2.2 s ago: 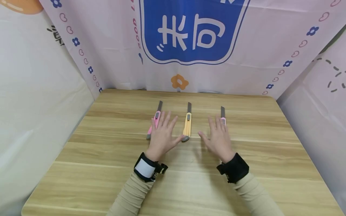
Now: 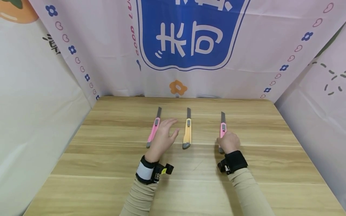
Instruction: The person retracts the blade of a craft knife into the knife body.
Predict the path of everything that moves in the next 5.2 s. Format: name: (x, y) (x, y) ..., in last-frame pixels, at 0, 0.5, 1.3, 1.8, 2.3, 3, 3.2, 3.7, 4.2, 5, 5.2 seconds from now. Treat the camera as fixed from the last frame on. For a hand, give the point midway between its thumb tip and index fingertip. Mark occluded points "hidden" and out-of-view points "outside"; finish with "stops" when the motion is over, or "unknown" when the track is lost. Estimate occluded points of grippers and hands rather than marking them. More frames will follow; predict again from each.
pink craft knife: (223, 130) (221, 126) (208, 119) (202, 119) (199, 118) (197, 118) (197, 118) (199, 120) (203, 123) stops
left hand: (174, 125) (173, 125) (177, 126) (182, 128) (192, 135) (193, 139) (192, 139) (193, 142) (194, 148) stops
right hand: (215, 141) (214, 138) (202, 130) (196, 129) (193, 129) (191, 129) (192, 127) (195, 117) (196, 116) stops

